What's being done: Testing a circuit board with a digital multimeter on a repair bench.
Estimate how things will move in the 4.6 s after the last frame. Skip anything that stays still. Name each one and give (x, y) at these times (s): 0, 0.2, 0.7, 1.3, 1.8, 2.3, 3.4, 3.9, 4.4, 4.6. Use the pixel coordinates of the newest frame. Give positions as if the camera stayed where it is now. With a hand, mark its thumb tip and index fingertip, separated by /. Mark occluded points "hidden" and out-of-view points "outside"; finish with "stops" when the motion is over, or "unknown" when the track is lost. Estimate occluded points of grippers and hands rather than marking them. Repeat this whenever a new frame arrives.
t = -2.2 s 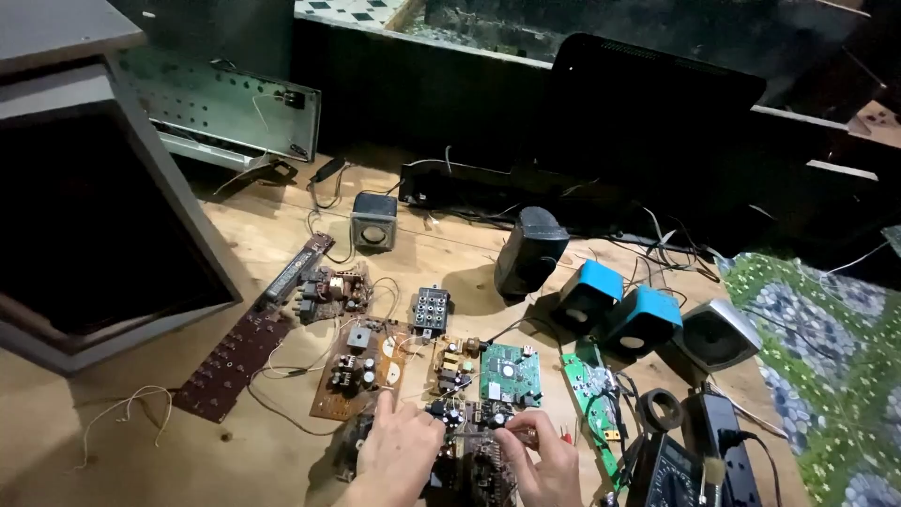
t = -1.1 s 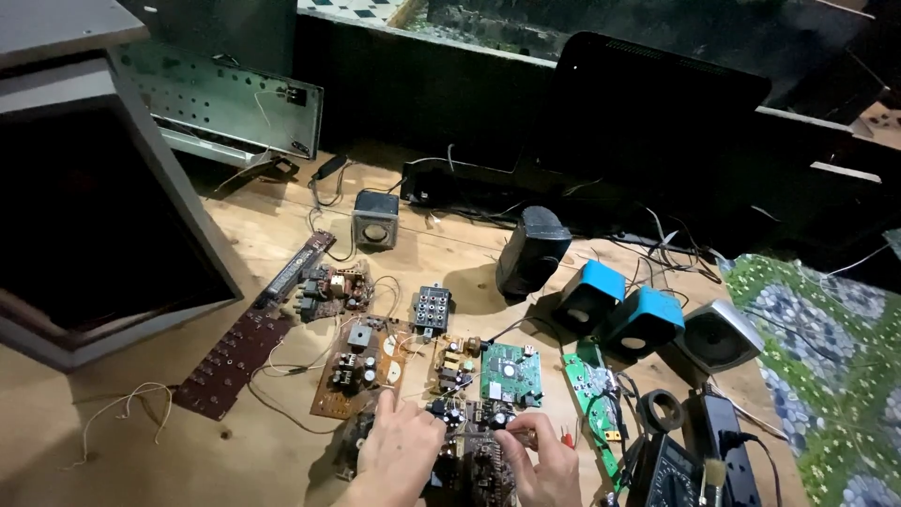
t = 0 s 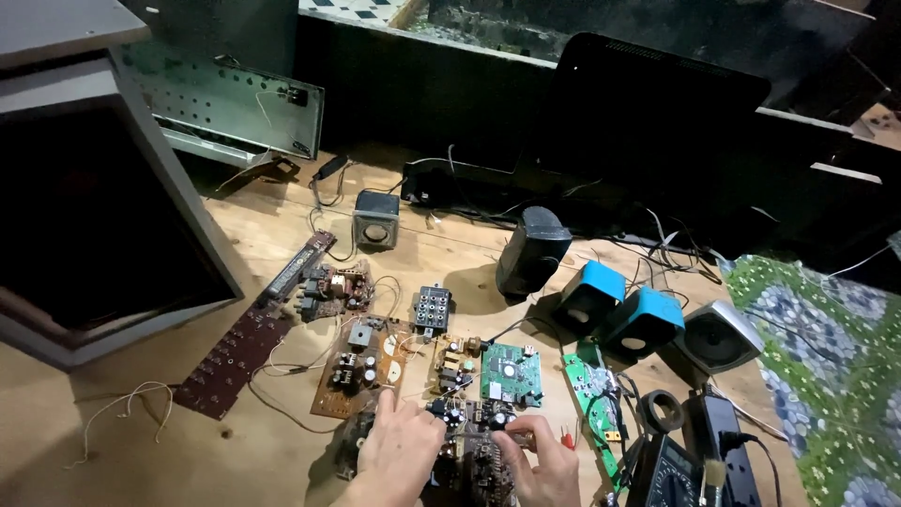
metal tweezers: (489, 435) (488, 432) (488, 436) (489, 435) (489, 437) (489, 436) (506, 416) (505, 430) stops
left hand: (421, 483)/(427, 446) (426, 436)/(429, 444) (422, 493)/(428, 446) (425, 468)/(428, 444) (427, 442)/(431, 442) (423, 497)/(428, 443) (444, 419)/(457, 403) stops
right hand: (497, 434)/(506, 432) (493, 432)/(507, 428) (502, 434)/(509, 436) (496, 435)/(509, 431) (494, 438)/(506, 435) (501, 434)/(510, 432) (516, 417)/(521, 420) (507, 429)/(513, 432) stops

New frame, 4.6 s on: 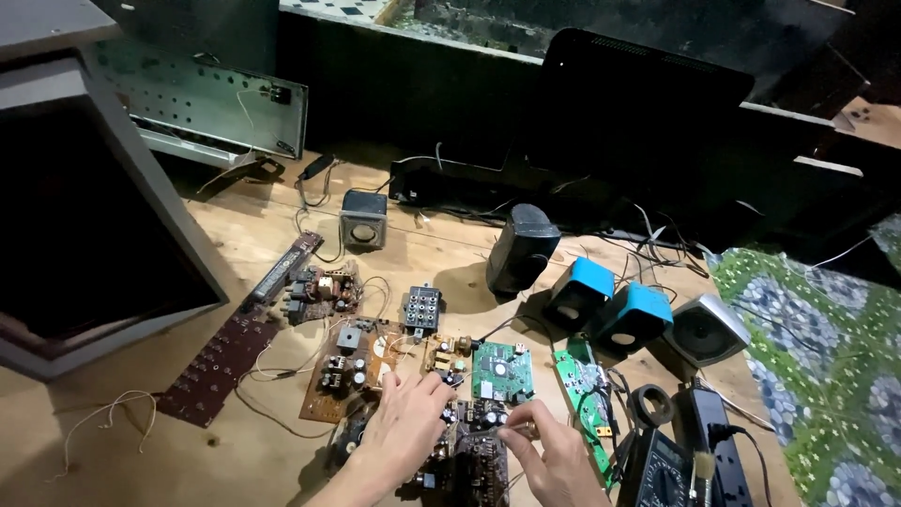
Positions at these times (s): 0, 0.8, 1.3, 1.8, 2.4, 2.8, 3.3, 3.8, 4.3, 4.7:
right hand: (501, 427)/(506, 429) (496, 424)/(506, 427) (499, 423)/(508, 421) (496, 426)/(505, 425) (493, 425)/(502, 429) (493, 426)/(498, 426) (486, 426)/(489, 425) (489, 426)/(492, 424) (485, 431)/(487, 429) (483, 433)/(486, 432)

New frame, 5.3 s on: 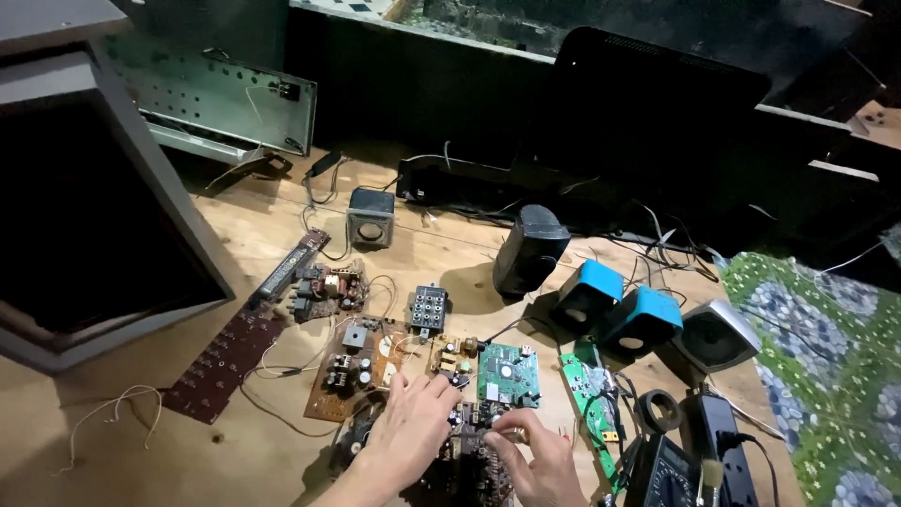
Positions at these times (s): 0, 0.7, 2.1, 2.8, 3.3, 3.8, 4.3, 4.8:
metal tweezers: (487, 434) (489, 428) (500, 419) (508, 423) (505, 423) (505, 422) (511, 385) (490, 384)
left hand: (433, 414)/(454, 410) (432, 415)/(454, 410) (438, 430)/(457, 408) (446, 436)/(457, 408) (445, 435)/(456, 409) (447, 436)/(458, 406) (444, 409)/(449, 378) (434, 391)/(444, 351)
right hand: (490, 433)/(494, 431) (493, 430)/(497, 426) (503, 417)/(509, 417) (506, 419)/(512, 420) (504, 420)/(510, 421) (504, 419)/(508, 422) (514, 383)/(514, 386) (497, 381)/(499, 383)

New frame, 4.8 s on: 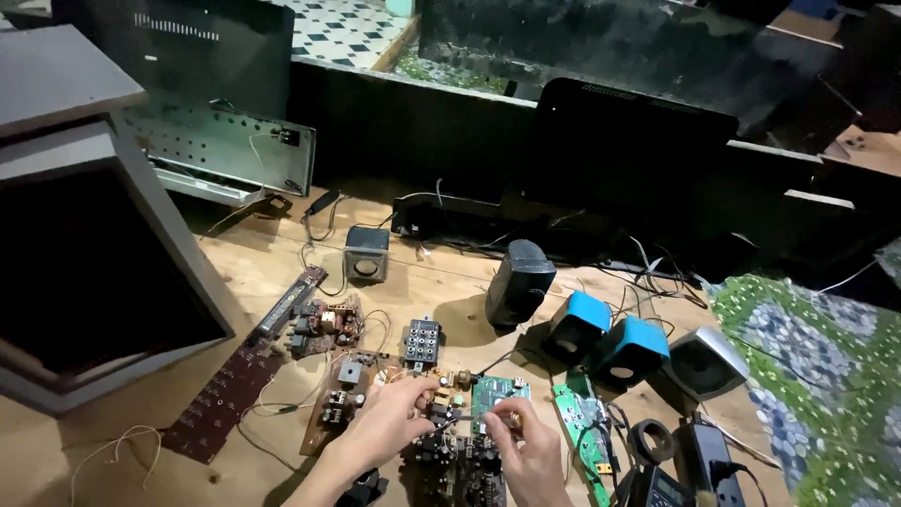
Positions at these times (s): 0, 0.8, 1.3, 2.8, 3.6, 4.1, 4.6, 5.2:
metal tweezers: (481, 418) (479, 415) (480, 414) (474, 418) outside outside hidden hidden
red multimeter probe: hidden hidden hidden (563, 495) (563, 495) (563, 495) (563, 495) outside
left hand: (428, 427)/(437, 386) (433, 418)/(442, 382) (432, 418)/(441, 385) (430, 416)/(439, 382) (437, 412)/(442, 377) outside outside outside
right hand: (488, 415)/(491, 417) (485, 415)/(491, 417) (489, 414)/(493, 414) (477, 421)/(479, 419) outside outside outside outside

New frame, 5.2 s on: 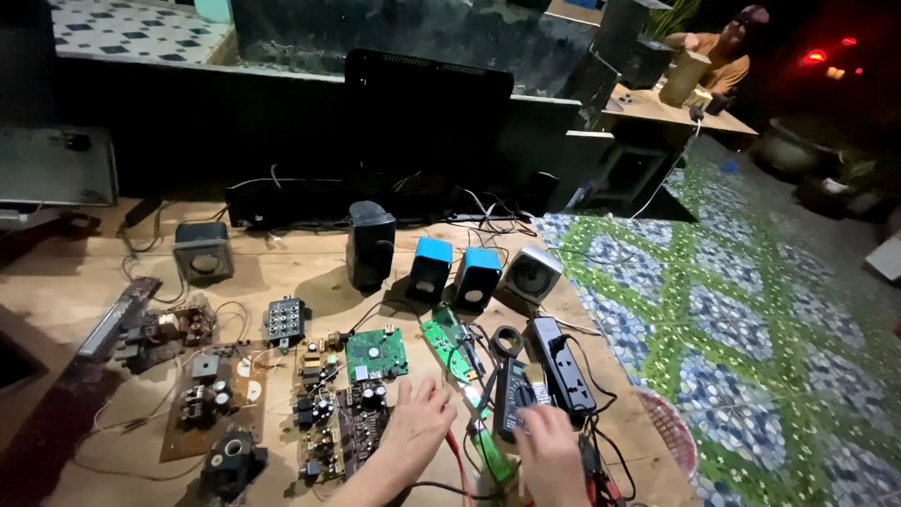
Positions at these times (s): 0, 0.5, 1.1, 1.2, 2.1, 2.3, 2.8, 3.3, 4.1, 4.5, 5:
red multimeter probe: (450, 438) (435, 437) (295, 451) (255, 435) (327, 476) (318, 477) (312, 469) (305, 468) (307, 468) stops
black multimeter probe: (472, 359) (473, 370) (464, 381) (452, 381) (393, 415) (381, 415) (374, 418) (373, 420) (464, 351) hidden hidden
left hand: (432, 422)/(443, 416) (422, 442)/(427, 422) (300, 434)/(284, 420) (266, 422)/(265, 407) (332, 444)/(331, 460) (313, 453)/(321, 457) (313, 444)/(314, 437) (306, 444)/(312, 433) (314, 453)/(317, 437) (321, 462)/(321, 444) (321, 463)/(323, 445)
right hand: (516, 430)/(516, 412) (492, 399)/(476, 388) (484, 376)/(467, 379) (491, 368)/(456, 378) (393, 420)/(398, 420) (381, 422)/(376, 421) (364, 424)/(364, 418) (362, 425)/(360, 420) (491, 368)/(496, 383) (540, 399)/(546, 398) (553, 416)/(561, 409)

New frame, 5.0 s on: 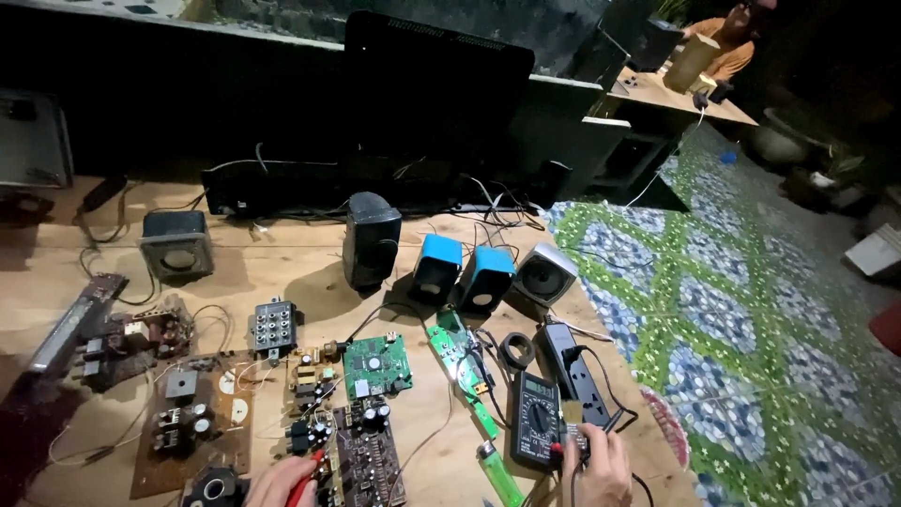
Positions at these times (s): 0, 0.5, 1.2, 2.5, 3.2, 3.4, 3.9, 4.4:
black multimeter probe: hidden hidden (528, 393) (461, 371) hidden hidden hidden hidden
black digital multimeter: (536, 420) (533, 411) (503, 412) (526, 415) (522, 410) (506, 402) (483, 399) (487, 401)
long green circuit board: (462, 366) (462, 366) (462, 366) (433, 368) (429, 383) stops
right hand: (570, 438)/(579, 431) (497, 421)/(534, 419) (481, 443)/(507, 411) (419, 397)/(446, 388) (501, 413)/(525, 397) (486, 413)/(511, 393) (462, 408)/(482, 391) (450, 423)/(442, 416)

